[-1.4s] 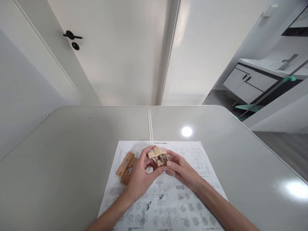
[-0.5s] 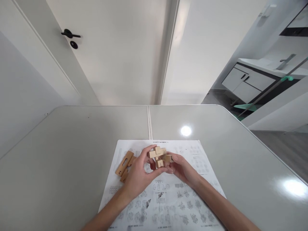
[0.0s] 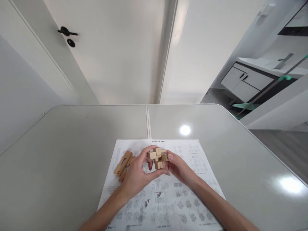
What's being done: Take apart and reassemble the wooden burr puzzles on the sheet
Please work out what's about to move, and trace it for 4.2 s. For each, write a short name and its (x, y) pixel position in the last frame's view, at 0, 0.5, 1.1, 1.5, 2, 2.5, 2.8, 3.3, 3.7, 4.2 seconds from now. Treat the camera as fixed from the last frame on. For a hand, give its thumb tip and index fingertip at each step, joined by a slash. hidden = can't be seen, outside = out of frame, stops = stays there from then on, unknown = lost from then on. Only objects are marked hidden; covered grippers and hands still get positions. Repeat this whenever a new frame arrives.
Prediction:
light wooden burr puzzle: (158, 158) (161, 159) (159, 159) (160, 160) (181, 137) (190, 138) stops
brown wooden slat with closed slot: (123, 163) (123, 163) (123, 163) (123, 163) (126, 157) (123, 165) (126, 166) (139, 162) (137, 150) (136, 148)
brown notched wooden slat: (124, 173) (124, 173) (124, 173) (124, 173) (126, 175) (128, 171) (131, 172) (144, 172) (143, 167) (143, 167)
brown notched wooden slat: hidden hidden hidden hidden (132, 177) (133, 178) (137, 179) (149, 182) stops
left hand: (165, 169)/(158, 149) (168, 172)/(161, 150) (167, 170)/(160, 150) (163, 168)/(163, 148) (136, 152)/(137, 146) (129, 153)/(130, 156) (127, 153)/(126, 155) (143, 165)/(134, 168) (139, 147)/(140, 151) (135, 147)/(140, 152)

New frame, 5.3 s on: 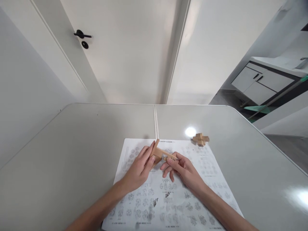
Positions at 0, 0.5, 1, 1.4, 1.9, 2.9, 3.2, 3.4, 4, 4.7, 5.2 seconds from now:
brown wooden slat with closed slot: (154, 148) (155, 149) (154, 150) (155, 150) (156, 151) (157, 151) (158, 151) (158, 151) (161, 156) (161, 155) (164, 170)
brown notched wooden slat: (165, 155) (164, 159) (163, 160) (164, 159) (164, 160) (164, 161) (164, 160) (165, 160) (163, 160) (165, 157) (165, 169)
left hand: (154, 156)/(158, 141) (155, 159)/(159, 143) (154, 159)/(158, 143) (152, 159)/(160, 144) (153, 159)/(161, 144) (157, 161)/(161, 146) (156, 160)/(162, 146) (157, 160)/(162, 146) (157, 162)/(165, 150) (158, 164)/(161, 146) (160, 163)/(168, 159)
right hand: (169, 158)/(168, 163) (164, 164)/(162, 171) (163, 164)/(163, 174) (163, 163)/(168, 174) (164, 164)/(165, 174) (163, 164)/(165, 174) (163, 164)/(166, 174) (163, 164)/(167, 175) (162, 165)/(169, 178) (166, 161)/(166, 172) (172, 170)/(180, 184)

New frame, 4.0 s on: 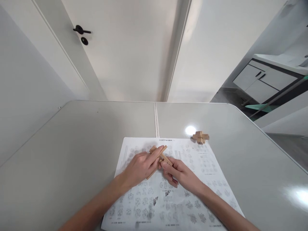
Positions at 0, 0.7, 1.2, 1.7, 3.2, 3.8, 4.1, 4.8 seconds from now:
brown wooden slat with closed slot: (161, 153) (161, 152) (164, 167) (145, 143) (153, 161) (155, 162) (158, 166) (156, 175)
brown notched wooden slat: (150, 175) (150, 175) (150, 175) (153, 167) (166, 160) (158, 162) (156, 167) (153, 173)
brown notched wooden slat: (163, 157) (165, 154) (165, 166) (147, 148) (156, 167) (155, 168) (158, 172) (154, 178)
left hand: (157, 159)/(165, 147) (158, 160)/(161, 143) (160, 159)/(167, 156) (140, 138)/(147, 142) (155, 150)/(157, 158) (155, 150)/(160, 157) (156, 153)/(164, 154) (157, 157)/(166, 160)
right hand: (162, 162)/(169, 174) (166, 158)/(165, 169) (172, 167)/(180, 180) (162, 167)/(157, 160) (171, 157)/(172, 159) (166, 160)/(164, 160) (165, 162)/(163, 160) (162, 178)/(163, 177)

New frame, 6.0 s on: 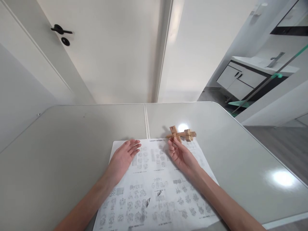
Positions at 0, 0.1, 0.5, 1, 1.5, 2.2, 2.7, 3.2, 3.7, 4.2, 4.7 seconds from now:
left hand: (130, 141)/(135, 141) (128, 140)/(133, 141) (123, 141)/(127, 139) (125, 142)/(127, 141) stops
right hand: (173, 139)/(173, 139) (171, 141)/(170, 142) (167, 144)/(167, 149) (160, 150)/(162, 157) (160, 150)/(162, 157) (163, 148)/(168, 156) (162, 150)/(175, 156) (163, 152)/(176, 156) (167, 149)/(179, 154) (170, 151)/(182, 154) (171, 152)/(181, 153)

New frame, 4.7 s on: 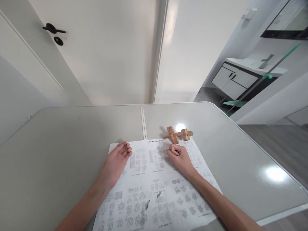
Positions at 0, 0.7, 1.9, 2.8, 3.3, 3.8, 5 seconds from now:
light wooden burr puzzle: (185, 134) (185, 134) (185, 134) (185, 131) (186, 131) (186, 131) (152, 159)
left hand: (124, 144)/(126, 144) (124, 143)/(124, 143) (112, 137)/(114, 136) (124, 142)/(122, 140) (124, 143)/(123, 140) (123, 143)/(122, 141) (153, 175)/(150, 150)
right hand: (169, 153)/(179, 154) (187, 136)/(200, 147) (196, 128)/(200, 134) (189, 127)/(191, 134) (190, 128)/(192, 134) (190, 128)/(192, 135) (155, 166)/(162, 163)

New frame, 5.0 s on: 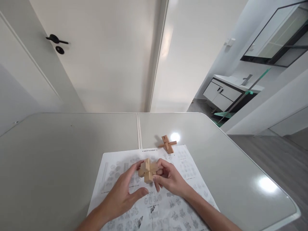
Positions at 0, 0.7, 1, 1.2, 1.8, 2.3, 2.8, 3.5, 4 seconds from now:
light wooden burr puzzle: (148, 170) (147, 183) (146, 182) (145, 181) (146, 182) (146, 181) (147, 185) (135, 171) (140, 175)
left hand: (148, 188)/(146, 160) (151, 206)/(151, 173) (151, 203)/(148, 173) (150, 197)/(145, 171) (152, 196)/(146, 168) (153, 197)/(147, 167) (154, 208)/(150, 169) (141, 182)/(136, 160) (145, 189)/(142, 164)
right hand: (151, 177)/(158, 174) (147, 195)/(148, 196) (145, 196)/(147, 193) (145, 191)/(149, 193) (147, 192)/(150, 189) (146, 196)/(141, 176) (158, 193)/(141, 174) (145, 190)/(144, 167) (146, 190)/(141, 175)

